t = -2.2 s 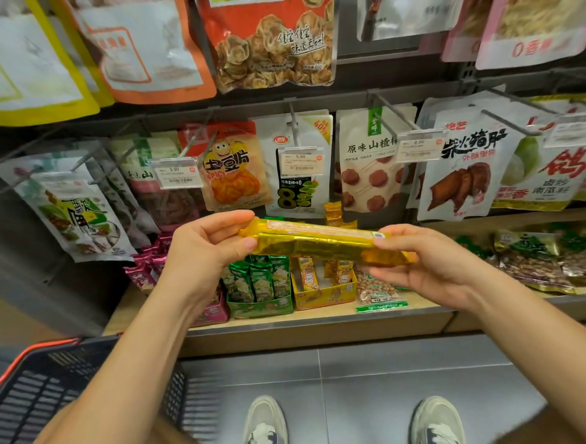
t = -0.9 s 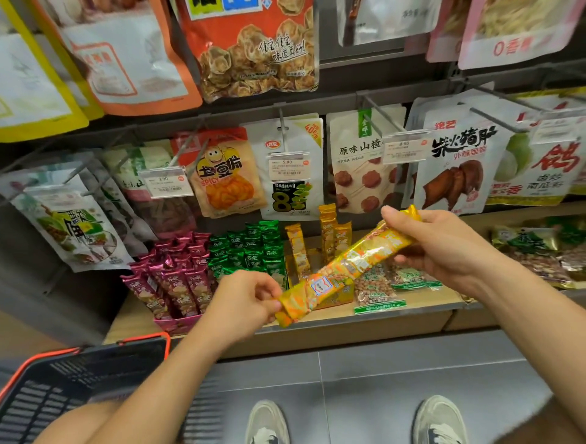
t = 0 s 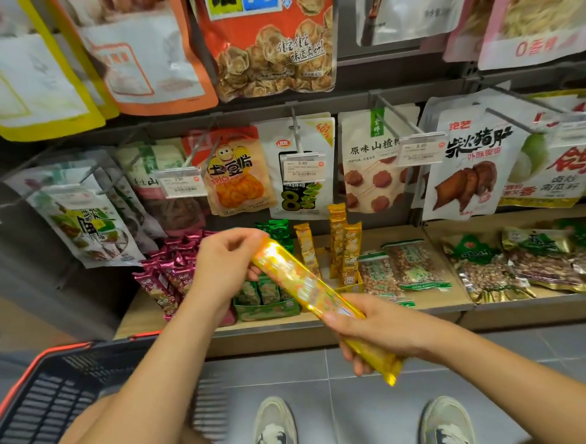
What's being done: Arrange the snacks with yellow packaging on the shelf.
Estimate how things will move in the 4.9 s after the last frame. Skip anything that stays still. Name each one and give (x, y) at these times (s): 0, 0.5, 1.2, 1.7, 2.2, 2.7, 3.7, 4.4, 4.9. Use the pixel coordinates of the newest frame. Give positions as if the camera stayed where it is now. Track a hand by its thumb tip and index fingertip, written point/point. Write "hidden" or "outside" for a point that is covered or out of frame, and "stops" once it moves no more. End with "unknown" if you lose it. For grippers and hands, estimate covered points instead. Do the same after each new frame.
long yellow snack pack: (322, 305) (305, 263) (288, 231) (285, 229) (324, 250) (323, 241) (311, 237) stops
long yellow snack pack: (308, 249) (308, 249) (310, 238) (340, 262) (367, 310) (361, 295) (292, 264) (265, 264) (295, 292)
left hand: (257, 236)/(269, 237) (267, 237)/(263, 226) (278, 227)/(274, 219) (271, 229)/(264, 223) (319, 230)/(323, 220) (314, 224)/(321, 219) (236, 214)/(256, 235) (242, 231)/(245, 231) (317, 283)/(313, 272)
right hand: (322, 312)/(324, 320) (351, 266)/(349, 294) (306, 263)/(315, 259) (331, 274)/(345, 259) (360, 326)/(367, 311) (352, 301)/(355, 282) (319, 295)/(305, 263) (298, 285)/(286, 274) (294, 264)/(279, 249)

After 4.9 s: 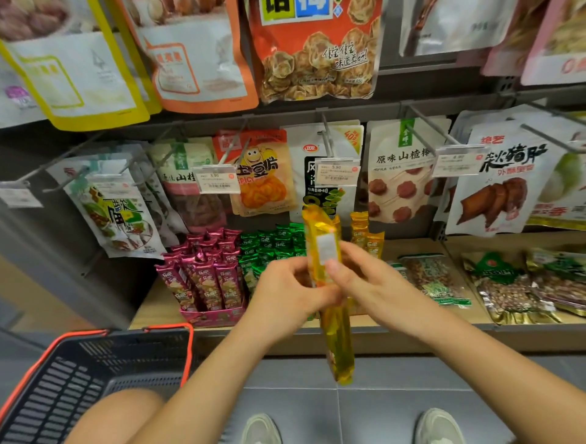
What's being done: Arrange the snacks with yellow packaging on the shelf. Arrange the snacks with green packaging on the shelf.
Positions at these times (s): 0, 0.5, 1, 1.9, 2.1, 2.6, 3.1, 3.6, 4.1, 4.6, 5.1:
long yellow snack pack: (330, 293) (399, 249) (380, 256) (367, 293) (360, 321) (321, 287) (345, 274) (343, 254) (349, 254) (343, 245) (343, 245)
left hand: (347, 287)/(343, 275) (384, 335)/(378, 315) (321, 261)/(329, 253) (360, 302)/(346, 319) (311, 258)/(298, 239) (265, 241)/(276, 234) (334, 260)/(334, 236) (342, 236)/(344, 227) (346, 231)/(358, 215) (315, 263)/(309, 252) (312, 239)/(310, 234)
right hand: (328, 266)/(309, 250) (421, 194)/(405, 207) (442, 204)/(421, 208) (343, 270)/(338, 269) (327, 300)/(325, 305) (348, 307)/(348, 312) (364, 300)/(376, 308) (358, 267)/(379, 241) (366, 262)/(371, 253) (328, 274)/(322, 270) (299, 292)/(310, 280)

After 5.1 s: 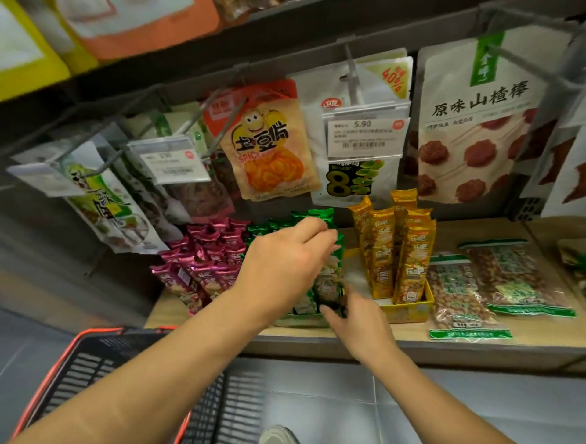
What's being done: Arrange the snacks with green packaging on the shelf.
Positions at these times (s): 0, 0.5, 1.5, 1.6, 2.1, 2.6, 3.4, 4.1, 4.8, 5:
long green snack pack: (328, 265) (263, 266) (265, 314) (275, 304) (251, 315) (230, 307) (406, 254) (349, 249) (340, 279) (343, 283)
left hand: (331, 240)/(329, 232) (187, 248)/(166, 268) (177, 247)/(210, 272) (204, 251)/(218, 266) (168, 235)/(180, 245) (240, 282)/(270, 282) (377, 387)/(372, 346) (215, 318)/(246, 265) (239, 299)/(225, 321) (275, 317)/(268, 295)
right hand: (321, 300)/(336, 282) (281, 295)/(281, 254) (287, 396)/(320, 335) (295, 369)/(313, 321) (276, 356)/(263, 309) (234, 356)/(235, 304) (487, 129)/(434, 163) (477, 191)/(471, 185) (437, 223)/(415, 204) (412, 259)/(401, 232)

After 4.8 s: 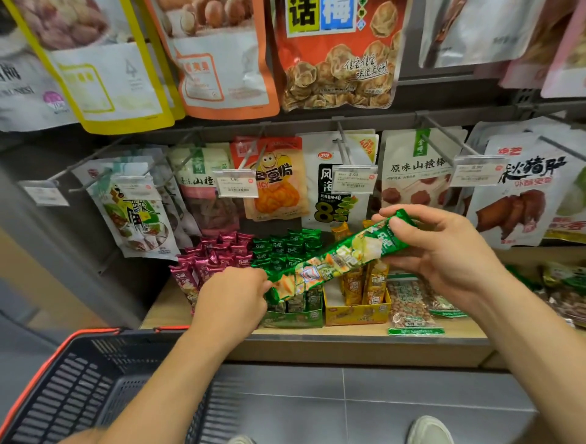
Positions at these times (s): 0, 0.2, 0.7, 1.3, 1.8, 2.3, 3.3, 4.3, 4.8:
long green snack pack: (337, 260) (338, 264) (349, 277) (347, 314) (339, 263) (317, 287) (312, 288) hidden hidden
long green snack pack: hidden hidden hidden hidden hidden hidden (310, 229) (335, 326) (344, 327)
left hand: (266, 278)/(256, 292) (288, 293)/(281, 280) (347, 298)/(341, 251) (313, 247)/(330, 241) (298, 276)/(315, 248) (300, 278)/(311, 250) (302, 209)/(302, 208) (273, 227)/(274, 242) (301, 237)/(306, 246)
right hand: (389, 225)/(379, 216) (378, 243)/(373, 228) (346, 244)/(325, 239) (327, 288)/(334, 250) (337, 250)/(349, 236) (324, 291)/(317, 277) (321, 291)/(319, 263) (302, 257)/(293, 300) (304, 272)/(311, 287)

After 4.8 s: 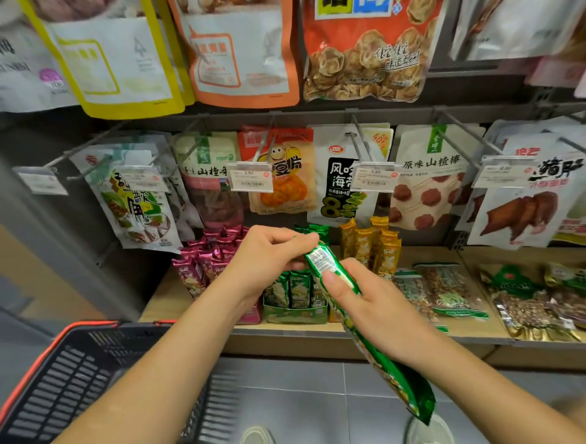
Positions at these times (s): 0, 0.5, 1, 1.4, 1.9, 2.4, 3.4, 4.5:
long green snack pack: (366, 331) (332, 290) (336, 281) (348, 305) (393, 270) (376, 273) (377, 253) (412, 248)
left hand: (319, 236)/(325, 245) (287, 218)/(287, 216) (325, 242)/(326, 245) (366, 291)/(357, 278) (380, 311)/(371, 300) (338, 322)/(331, 283) (306, 253)/(310, 253) (317, 265)/(324, 254)
right hand: (326, 274)/(330, 288) (335, 264)/(329, 312) (350, 254)/(314, 273) (338, 258)/(332, 254) (428, 213)/(419, 224) (413, 240)/(415, 235) (434, 235)/(425, 225) (424, 231)/(425, 222)

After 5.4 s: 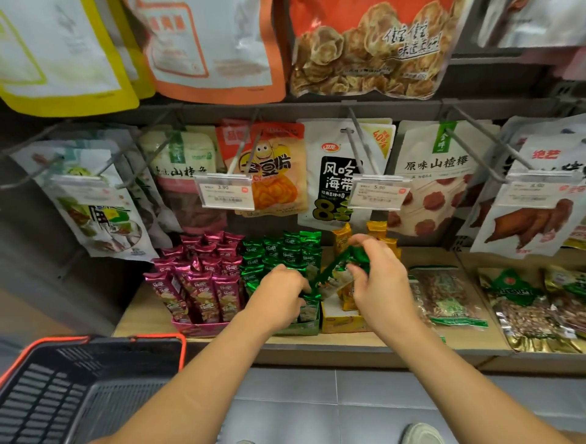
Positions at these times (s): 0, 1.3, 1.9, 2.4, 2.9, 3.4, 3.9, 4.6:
long green snack pack: hidden (317, 261) (381, 264) (366, 352) (401, 378) (388, 357) (380, 330) (343, 304)
left hand: (303, 297)/(308, 280) (316, 291)/(314, 268) (308, 285)/(315, 261) (346, 278)/(352, 307) (354, 269)/(349, 294) (317, 246)/(325, 266) (312, 243)/(329, 257) (345, 272)/(340, 268)
right hand: (351, 265)/(345, 241) (317, 256)/(314, 250) (421, 238)/(413, 231) (367, 285)/(371, 262) (345, 296)/(341, 310) (344, 312)/(334, 318) (351, 320)/(345, 298) (364, 280)/(329, 312)

